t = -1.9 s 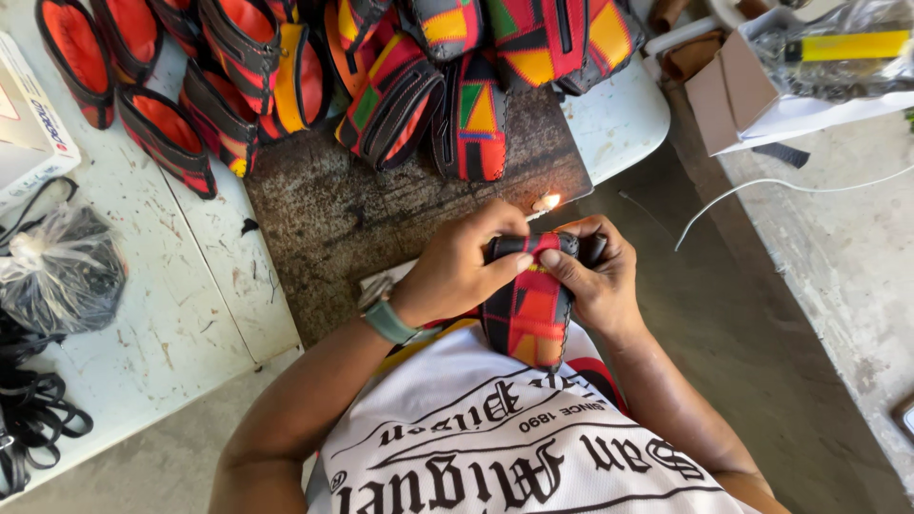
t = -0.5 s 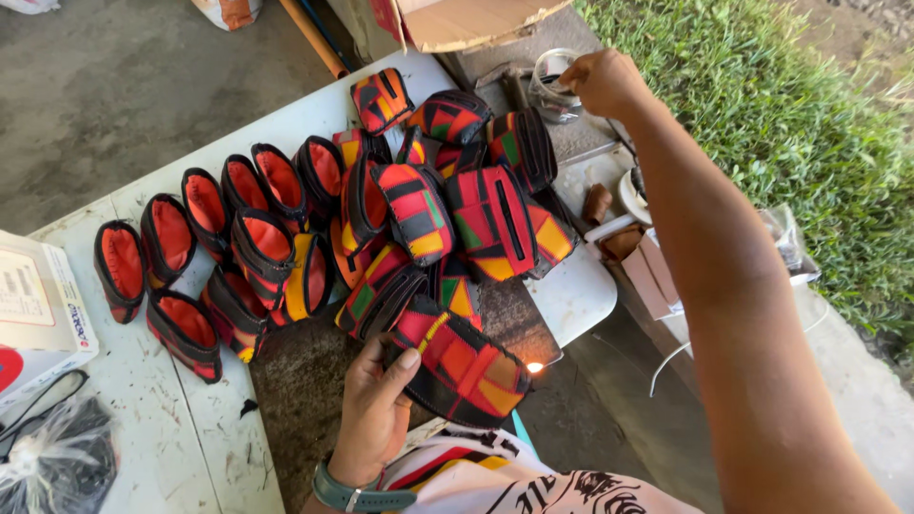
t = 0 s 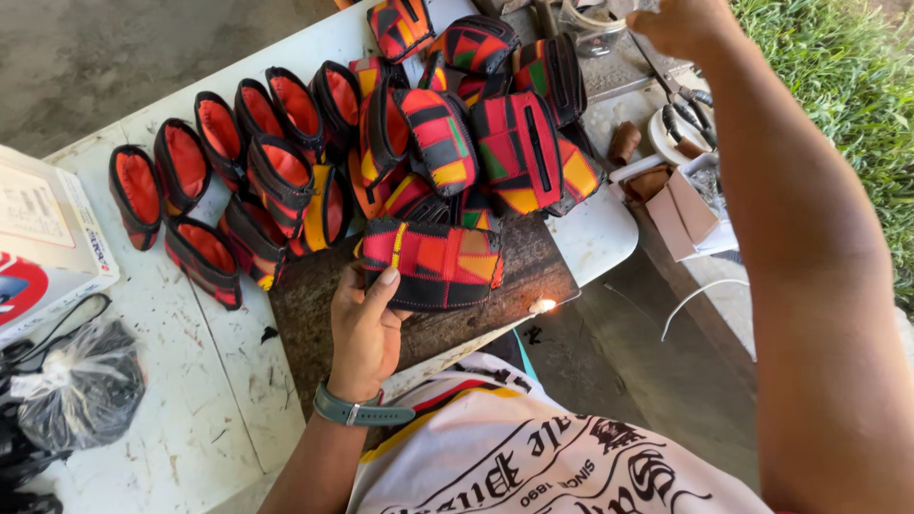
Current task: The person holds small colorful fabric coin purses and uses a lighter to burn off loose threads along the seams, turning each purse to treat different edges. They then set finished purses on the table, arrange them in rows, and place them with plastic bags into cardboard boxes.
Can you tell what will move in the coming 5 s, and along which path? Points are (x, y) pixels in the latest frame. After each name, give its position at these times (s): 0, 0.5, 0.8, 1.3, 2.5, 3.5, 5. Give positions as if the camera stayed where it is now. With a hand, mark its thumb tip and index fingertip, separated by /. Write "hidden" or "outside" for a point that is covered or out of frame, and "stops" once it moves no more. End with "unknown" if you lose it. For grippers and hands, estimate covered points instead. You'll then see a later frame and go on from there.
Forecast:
patchwork coin purse with yellow stripe: (431, 264) (400, 269) (383, 307) (381, 309) (383, 316) (373, 316) (397, 311)
patchwork coin purse with orange triangles: (136, 194) (136, 194) (136, 194) (136, 194) (136, 194) (136, 194) (158, 191)
left hand: (390, 272)/(384, 255) (357, 284)/(352, 265) (336, 322)/(313, 269) (364, 343)/(306, 273) (340, 342)/(320, 292) (297, 340)/(312, 297) (71, 191)/(74, 205)
right hand: (621, 19)/(648, 4) (696, 110)/(723, 19) (413, 354)/(429, 243) (412, 333)/(420, 258) (412, 350)/(402, 263) (407, 313)/(401, 277) (420, 313)/(416, 277)

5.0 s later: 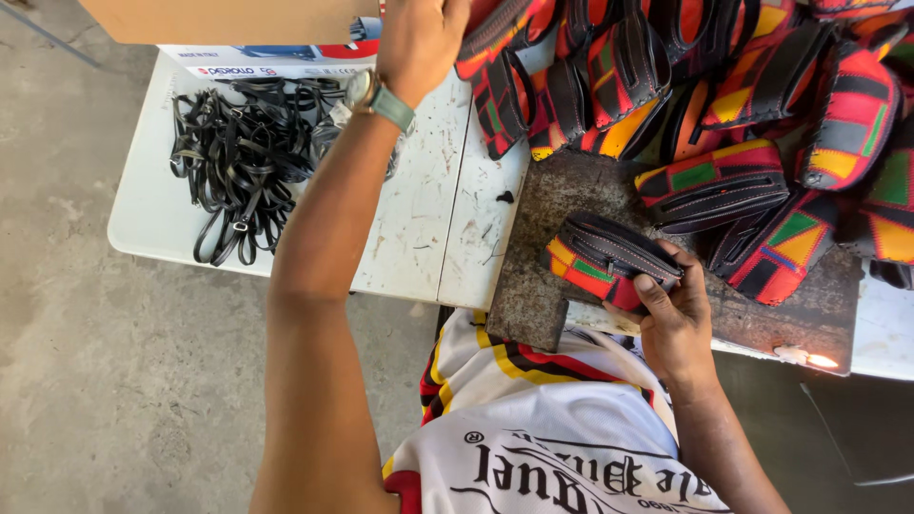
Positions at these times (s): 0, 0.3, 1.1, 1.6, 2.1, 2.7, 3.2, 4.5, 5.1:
patchwork coin purse with yellow stripe: (611, 263) (602, 261) (551, 257) (604, 289) (497, 239) (467, 79) (533, 101) stops
patchwork coin purse with orange triangles: (500, 29) (530, 47) (538, 189) (561, 206) (486, 184) (423, 47) hidden (485, 113) (485, 113)
patchwork coin purse with green stripe: (503, 104) (503, 104) (503, 104) (503, 104) (503, 104) (563, 138) (609, 172) (712, 417) (752, 433)
left hand: outside/(454, 1) (471, 23)/(456, 50) (540, 137)/(510, 151) (559, 152)/(537, 163) (481, 235)/(464, 170) (458, 80)/(431, 35) (499, 60)/(526, 39) (678, 361)/(678, 351) (744, 394)/(752, 397)
right hand: (643, 279)/(658, 246) (632, 270)/(653, 233) (570, 245)/(586, 194) (636, 251)/(631, 184) (520, 218)/(533, 181) (584, 198)/(616, 138) (625, 242)/(678, 162) (680, 436)/(740, 379) (716, 432)/(744, 399)

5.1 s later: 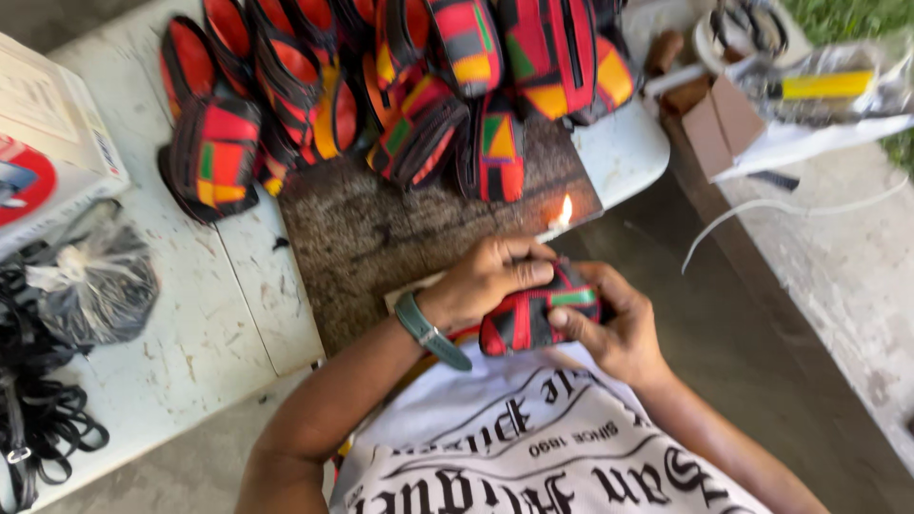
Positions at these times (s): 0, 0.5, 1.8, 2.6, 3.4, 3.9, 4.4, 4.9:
patchwork coin purse with green stripe: (540, 310) (541, 313) (571, 280) (569, 282) (529, 287) (464, 278) (428, 269) (416, 271)
left hand: (550, 273)/(560, 270) (543, 273)/(558, 248) (560, 244)/(574, 251) (557, 247)/(569, 253) (514, 269)/(517, 263) (419, 202)/(467, 215) (399, 163)/(447, 165) (411, 193)/(471, 194)
right hand: (552, 316)/(560, 274) (564, 298)/(567, 278) (599, 248)/(581, 257) (597, 249)/(580, 259) (542, 295)/(546, 247) (519, 215)/(507, 187) (487, 198)/(481, 163) (456, 184)/(464, 135)

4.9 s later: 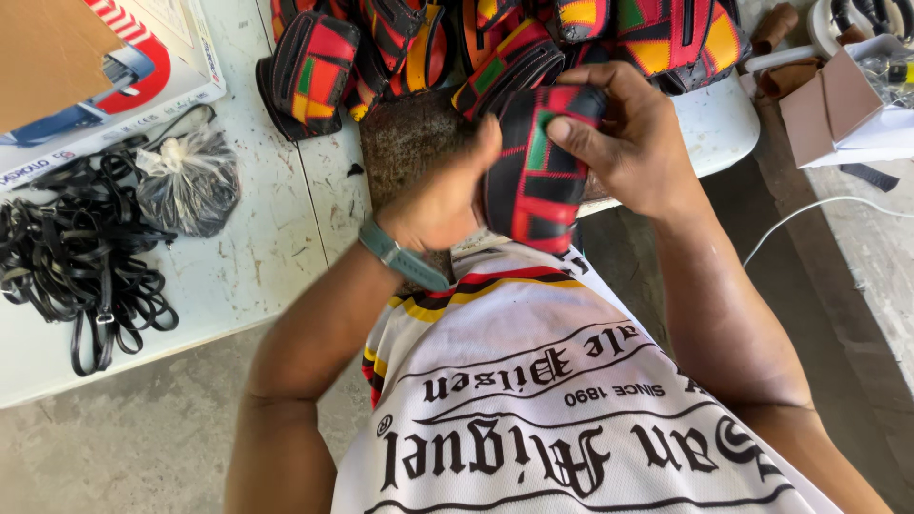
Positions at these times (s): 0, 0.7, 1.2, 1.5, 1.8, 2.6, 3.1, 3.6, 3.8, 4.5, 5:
patchwork coin purse with green stripe: (540, 164) (470, 142) (466, 130) (462, 114) (463, 114) (437, 111) (420, 118) (421, 105) (419, 106) (426, 109) (302, 161)
left hand: (503, 131)/(557, 144) (490, 200)/(490, 161) (490, 186)/(492, 156) (512, 173)/(509, 149) (510, 171)/(505, 150) (494, 154)/(491, 138) (477, 160)/(468, 148) (478, 150)/(475, 136) (479, 149)/(475, 125) (475, 157)/(471, 132) (389, 195)/(364, 165)
right hand: (549, 128)/(562, 83) (551, 192)/(545, 169) (548, 192)/(537, 164) (536, 173)/(531, 147) (532, 160)/(526, 145) (517, 143)/(525, 115) (509, 126)/(504, 106) (494, 162)/(507, 81) (498, 158)/(482, 102) (525, 151)/(523, 149) (481, 228)/(465, 217)

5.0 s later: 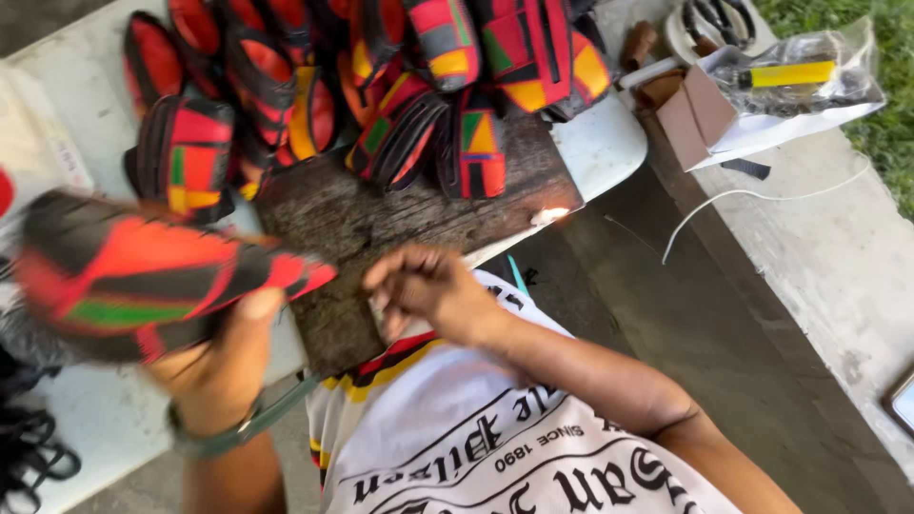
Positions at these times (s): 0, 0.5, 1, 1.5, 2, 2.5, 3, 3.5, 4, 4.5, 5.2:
patchwork coin purse with green stripe: (157, 278) (250, 226) (329, 173) (309, 173) (307, 105) (263, 145) (247, 184) (227, 250) stops
patchwork coin purse with yellow corner: (444, 41) (444, 41) (444, 41) (444, 41) (444, 41) (444, 41) (444, 41) (444, 41) (432, 25) (411, 44) (424, 222)
left hand: (274, 285)/(237, 264) (309, 269)/(273, 235) (351, 230)/(339, 181) (346, 221)/(338, 187) (286, 145)/(260, 116) (273, 205)/(276, 138) (268, 236)/(267, 172) (297, 168)/(253, 131) (420, 61)/(449, 49) (388, 45)/(367, 10) (390, 190)/(393, 185)
right hand: (392, 286)/(373, 278) (403, 311)/(388, 272) (419, 281)/(430, 236) (391, 266)/(409, 236) (322, 284)/(307, 184) (348, 284)/(362, 210) (310, 286)/(327, 264) (405, 271)/(387, 253) (441, 268)/(430, 252) (462, 206)/(451, 187) (800, 60)/(768, 41)

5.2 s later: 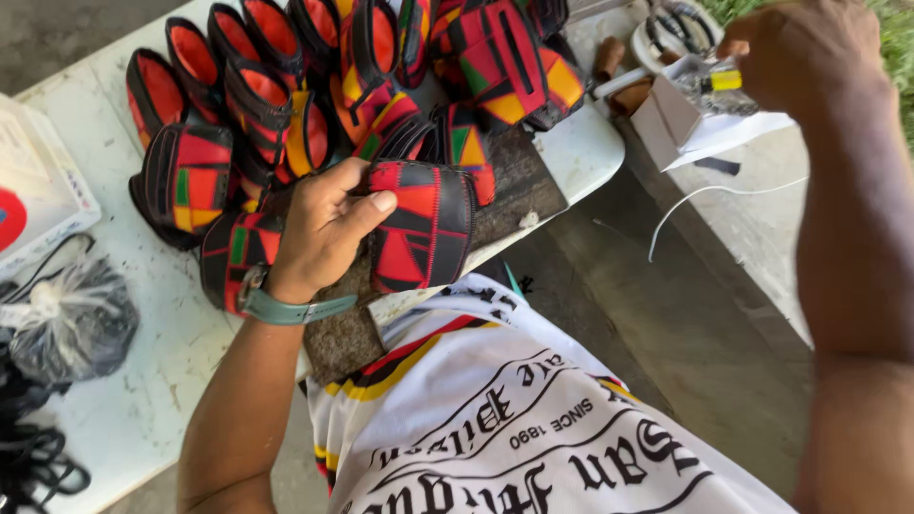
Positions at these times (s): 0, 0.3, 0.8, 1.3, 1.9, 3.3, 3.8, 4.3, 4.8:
patchwork coin purse with yellow corner: (421, 224) (432, 251) (444, 266) (444, 244) (413, 202) (372, 174) (369, 169) (378, 166) (384, 207)
yellow lighter: (725, 81) (718, 69) (651, 154) (505, 231) (473, 224) (422, 266) (409, 211) (413, 266) (459, 287)
left hand: (387, 198)/(391, 194) (411, 220)/(418, 215) (429, 229)/(444, 222) (442, 218)/(427, 214) (405, 206)/(389, 194) (368, 194)/(349, 181) (364, 210)/(350, 182) (362, 208)/(347, 188) (364, 200)/(342, 201)
right hand: (759, 64)/(729, 48) (734, 78)/(721, 60) (642, 163)/(666, 169) (490, 235)/(513, 235) (459, 228)/(491, 225) (396, 287)/(396, 207) (404, 222)/(416, 199) (387, 287)/(398, 175) (420, 302)/(408, 266)

